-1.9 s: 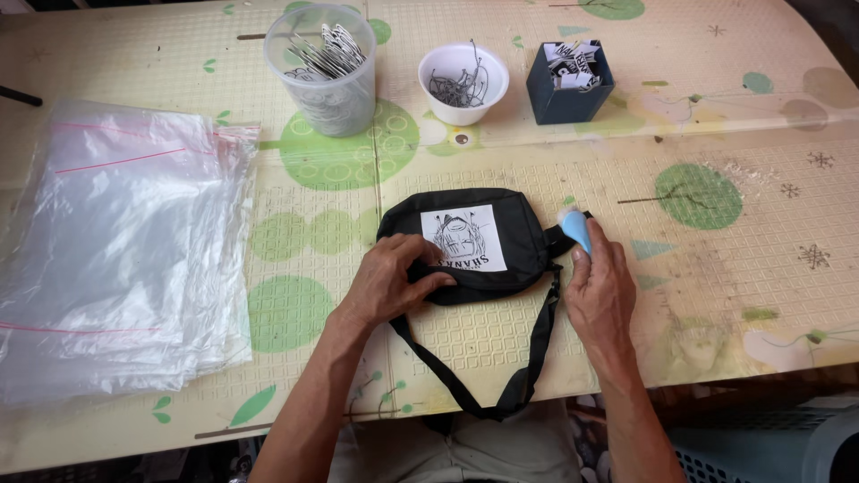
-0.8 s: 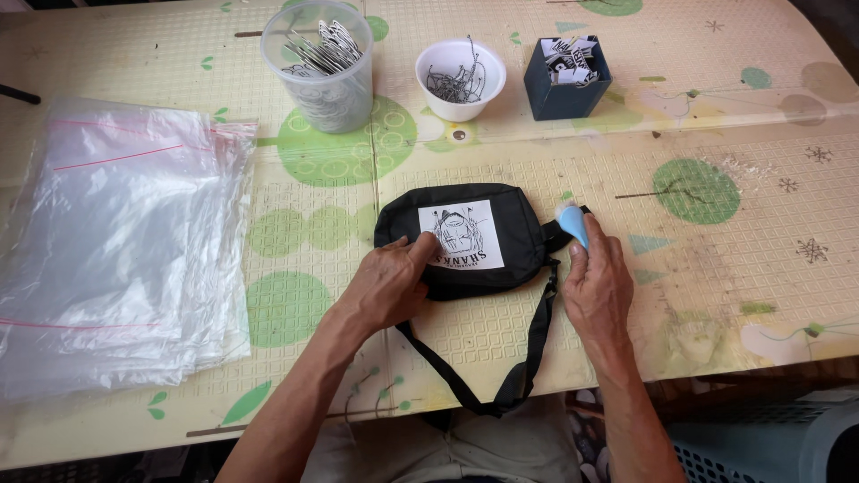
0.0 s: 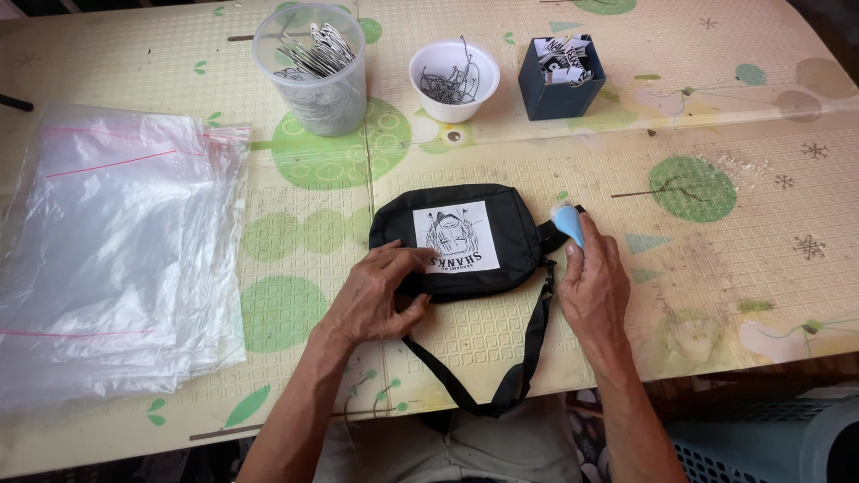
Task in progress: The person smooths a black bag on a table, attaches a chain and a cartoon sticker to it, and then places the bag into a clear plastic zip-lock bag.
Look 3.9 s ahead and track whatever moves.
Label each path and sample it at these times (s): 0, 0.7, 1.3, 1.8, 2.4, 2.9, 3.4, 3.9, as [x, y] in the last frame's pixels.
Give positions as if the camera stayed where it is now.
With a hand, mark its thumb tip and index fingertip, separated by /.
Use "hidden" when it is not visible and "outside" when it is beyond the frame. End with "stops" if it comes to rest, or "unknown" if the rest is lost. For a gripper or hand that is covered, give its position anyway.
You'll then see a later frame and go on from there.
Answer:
left hand: [432, 301]/[424, 275] [433, 294]/[431, 273] [442, 295]/[426, 253] [420, 263]/[402, 229] [405, 246]/[391, 223] [403, 246]/[383, 222] stops

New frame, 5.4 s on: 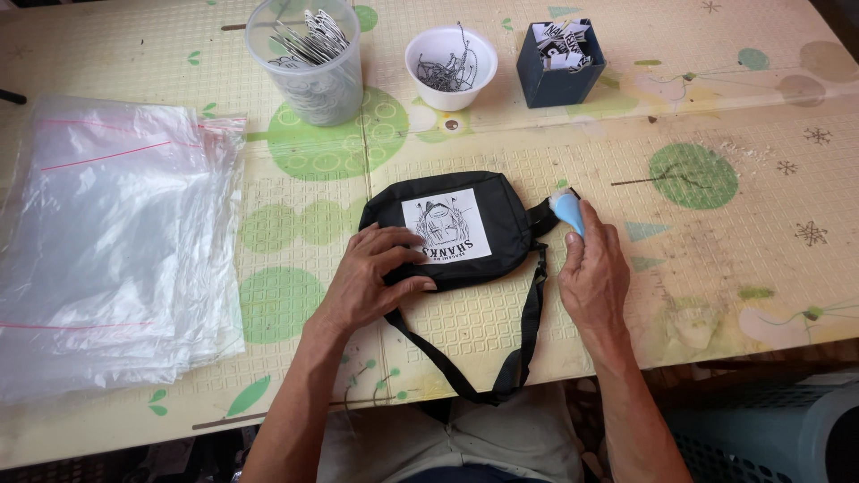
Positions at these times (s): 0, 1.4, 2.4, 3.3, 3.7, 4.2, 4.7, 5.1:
small light blue brush: [570, 213] [501, 239] [553, 238] [548, 230] stops
left hand: [438, 283]/[426, 262] [421, 259]/[419, 250] [420, 254]/[420, 245] [423, 249]/[420, 238] [423, 253]/[419, 234] [418, 248]/[418, 235] [437, 273]/[432, 255] [441, 278]/[431, 251]
right hand: [573, 234]/[582, 203] [520, 269]/[507, 238] [542, 254]/[558, 220] [530, 254]/[552, 214] [530, 255]/[553, 218] [537, 249]/[559, 217] [543, 246]/[564, 218] [543, 246]/[564, 218]

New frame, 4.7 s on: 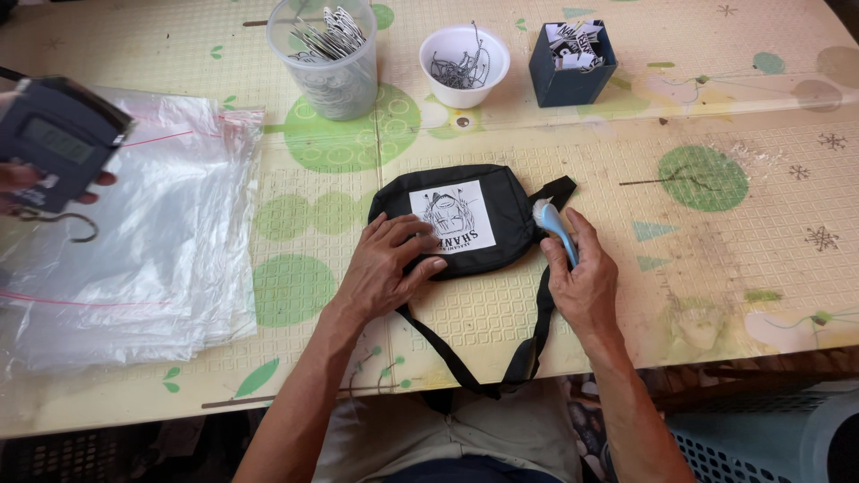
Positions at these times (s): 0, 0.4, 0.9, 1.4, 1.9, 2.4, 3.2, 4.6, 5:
black sling bag with white cartoon patch: [452, 221] [451, 222] [450, 222] [452, 220] [453, 218] [454, 219] [457, 205] [425, 204] [425, 201]
small light blue brush: [556, 228] [555, 228] [554, 226] [553, 227] [554, 226] [550, 221] [552, 192] [601, 217] [620, 238]
left hand: [444, 263]/[439, 247] [447, 269]/[439, 243] [448, 269]/[438, 241] [450, 267]/[436, 232] [451, 268]/[431, 222] [452, 271]/[433, 209] [442, 277]/[449, 210] [455, 265]/[441, 215] [445, 246]/[443, 221]
right hand: [549, 242]/[571, 215] [549, 242]/[571, 215] [547, 240]/[567, 215] [533, 246]/[561, 217] [540, 245]/[560, 219] [522, 232]/[545, 205] [534, 207]/[546, 185] [577, 233]/[593, 205] [467, 267]/[481, 258]

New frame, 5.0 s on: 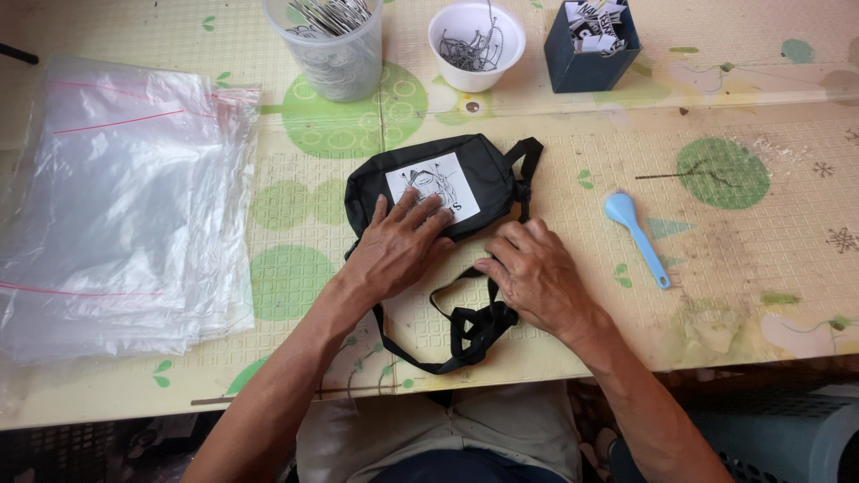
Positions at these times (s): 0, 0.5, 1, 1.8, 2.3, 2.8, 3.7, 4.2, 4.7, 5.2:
left hand: [451, 240]/[450, 214] [452, 218]/[447, 228] [448, 187]/[447, 192] [437, 188]/[424, 200] [408, 133]/[435, 186] [417, 148]/[435, 192] [454, 225]/[448, 221] [456, 218]/[450, 214] [456, 222]/[454, 211] [447, 205]/[447, 206]
right hand: [474, 263]/[489, 254] [488, 266]/[488, 250] [449, 262]/[454, 261] [365, 243]/[362, 248] [363, 228]/[354, 229] [397, 254]/[378, 246] [525, 246]/[535, 236] [474, 224]/[487, 216] [501, 211]/[505, 187] [458, 246]/[449, 234]

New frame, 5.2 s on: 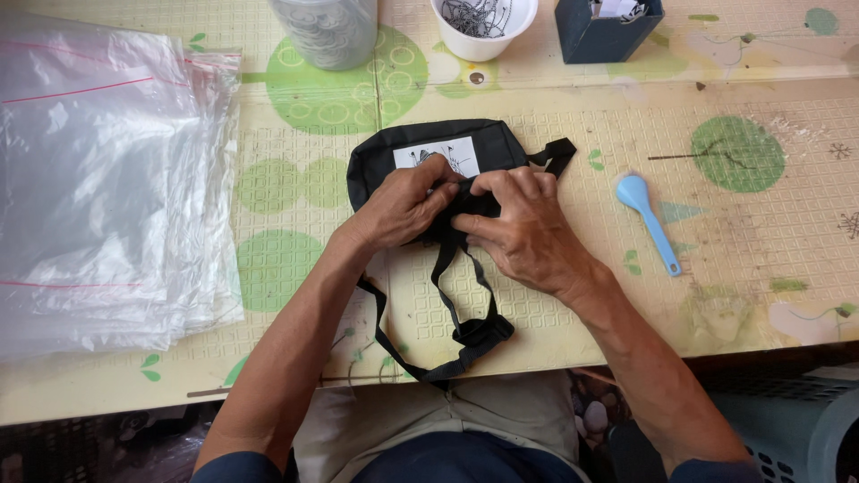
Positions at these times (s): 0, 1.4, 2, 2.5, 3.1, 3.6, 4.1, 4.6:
left hand: [454, 189]/[453, 190] [487, 219]/[468, 194] [468, 208]/[460, 190] [469, 206]/[467, 196] [477, 227]/[469, 205] [471, 233]/[468, 211] [465, 227]/[467, 210] [473, 232]/[470, 213]
right hand: [465, 234]/[457, 221] [515, 181]/[503, 173] [497, 276]/[490, 248] [491, 206]/[502, 225] [480, 236]/[505, 170] [504, 194]/[514, 178] [514, 211]/[500, 172] [505, 225]/[506, 177]

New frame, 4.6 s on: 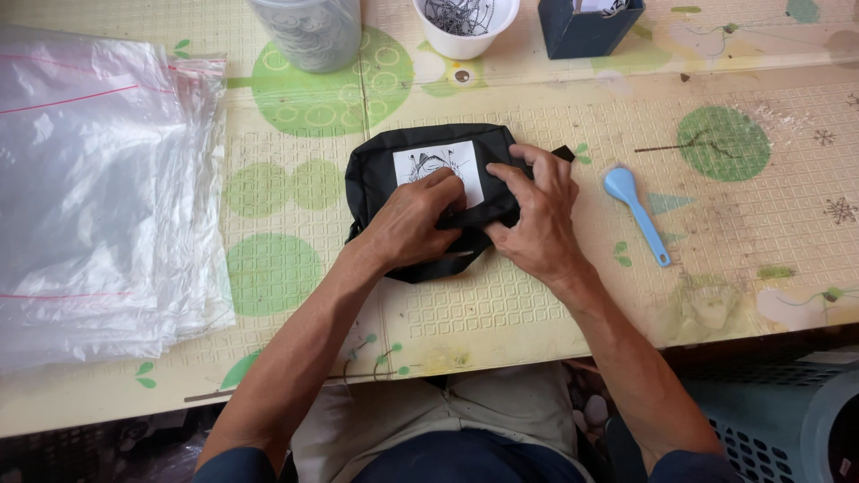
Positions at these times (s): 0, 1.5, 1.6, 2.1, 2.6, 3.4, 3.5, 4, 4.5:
black sling bag with white cartoon patch: [435, 188] [444, 185] [446, 185] [450, 187] [454, 190] [457, 193] [455, 192] [457, 189] [450, 190]
left hand: [461, 229]/[457, 211] [463, 223]/[458, 217] [465, 224]/[464, 214] [472, 224]/[462, 214] [479, 215]/[469, 206] [479, 206]/[464, 212] [471, 217]/[457, 217] [434, 257]/[443, 240] [427, 260]/[426, 258]
right hand: [493, 222]/[492, 174] [496, 220]/[518, 192] [494, 225]/[507, 160] [529, 197]/[526, 156] [513, 211]/[533, 157] [452, 267]/[461, 263] [459, 259]/[465, 260] [441, 257]/[457, 266] [501, 246]/[513, 252]

